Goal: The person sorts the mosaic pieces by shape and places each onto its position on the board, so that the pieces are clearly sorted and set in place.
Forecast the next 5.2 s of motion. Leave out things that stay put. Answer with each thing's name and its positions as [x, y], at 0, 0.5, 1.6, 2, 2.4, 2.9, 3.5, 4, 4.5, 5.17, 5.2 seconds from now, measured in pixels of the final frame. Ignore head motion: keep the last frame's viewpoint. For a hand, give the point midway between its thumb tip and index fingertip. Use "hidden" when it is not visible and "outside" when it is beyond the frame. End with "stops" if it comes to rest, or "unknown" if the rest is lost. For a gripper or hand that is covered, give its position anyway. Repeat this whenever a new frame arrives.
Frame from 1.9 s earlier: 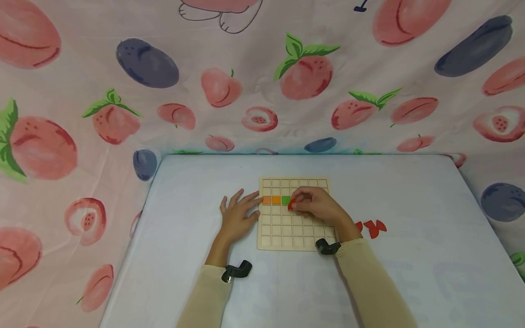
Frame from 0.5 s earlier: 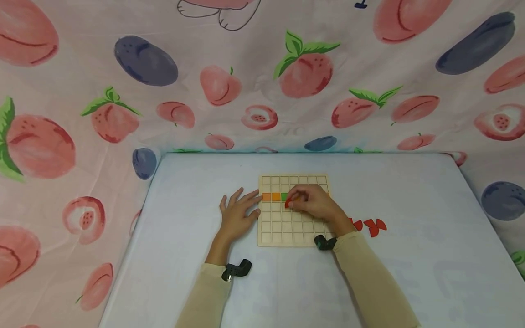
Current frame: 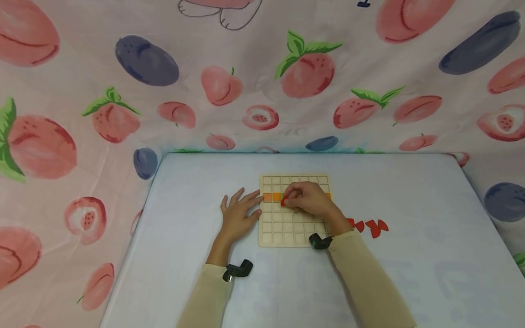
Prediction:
red quarter-circle mosaic piece: [284, 202] [271, 203] [268, 208] stops
right hand: [284, 200] [273, 200] [270, 204] [270, 204] [271, 205] [272, 206] [296, 205] [333, 206] [347, 214] stops

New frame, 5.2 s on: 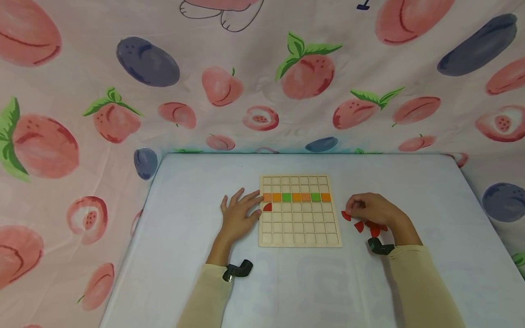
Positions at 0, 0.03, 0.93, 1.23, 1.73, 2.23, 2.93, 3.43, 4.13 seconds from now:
red quarter-circle mosaic piece: [346, 215] [346, 215] [348, 215] [349, 211] [347, 205] [325, 204] [298, 204] [282, 202] [279, 205]
right hand: [348, 214] [348, 214] [350, 216] [350, 214] [346, 208] [323, 202] [302, 201] [286, 199] [282, 201]

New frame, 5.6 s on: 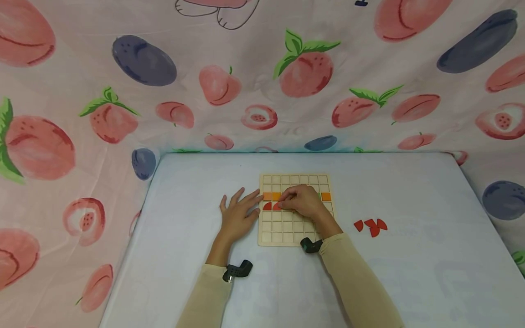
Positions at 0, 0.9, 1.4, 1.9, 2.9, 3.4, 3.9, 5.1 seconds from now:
red quarter-circle mosaic piece: [358, 225] [358, 225] [358, 225] [358, 225] [358, 225] [358, 225] [355, 215] [356, 209]
right hand: [280, 203] [281, 205] [281, 205] [288, 204] [356, 214] [358, 222] [358, 214] [357, 213]

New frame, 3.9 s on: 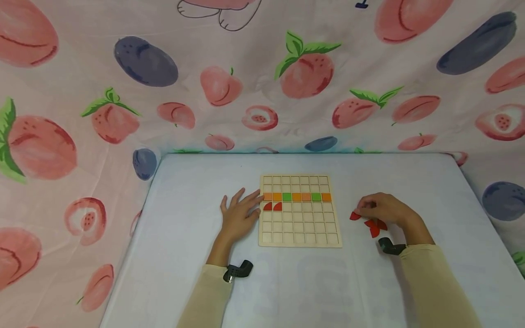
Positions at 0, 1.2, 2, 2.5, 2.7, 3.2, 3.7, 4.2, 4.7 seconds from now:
red quarter-circle mosaic piece: [355, 216] [356, 209] [359, 205] [350, 205] [342, 206] [319, 205] [302, 205] [289, 203] [288, 205]
right hand: [358, 214] [357, 213] [357, 205] [347, 205] [342, 204] [321, 203] [305, 203] [292, 202] [291, 202]

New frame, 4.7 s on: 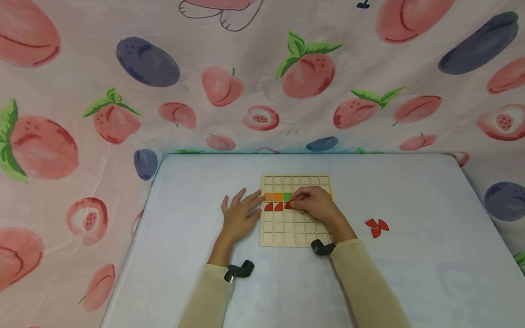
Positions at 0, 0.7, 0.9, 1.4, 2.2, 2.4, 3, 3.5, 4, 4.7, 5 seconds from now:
right hand: [292, 203] [291, 205] [291, 205] [291, 207] [292, 207] [292, 207] [301, 204] [330, 204] [364, 211] [378, 222] [378, 220]

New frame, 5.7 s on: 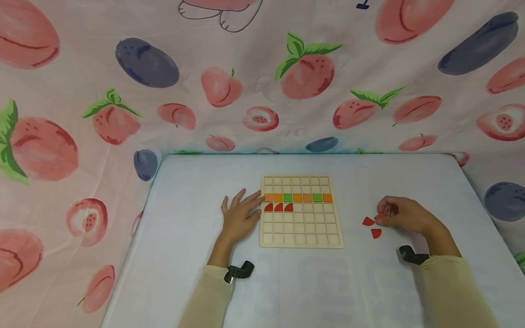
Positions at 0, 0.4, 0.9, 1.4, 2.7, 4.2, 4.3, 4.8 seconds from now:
red quarter-circle mosaic piece: [380, 217] [375, 206] [352, 196] [331, 197] [298, 202] [298, 207] stops
right hand: [378, 218] [372, 207] [349, 200] [330, 199] [300, 200] [302, 204] stops

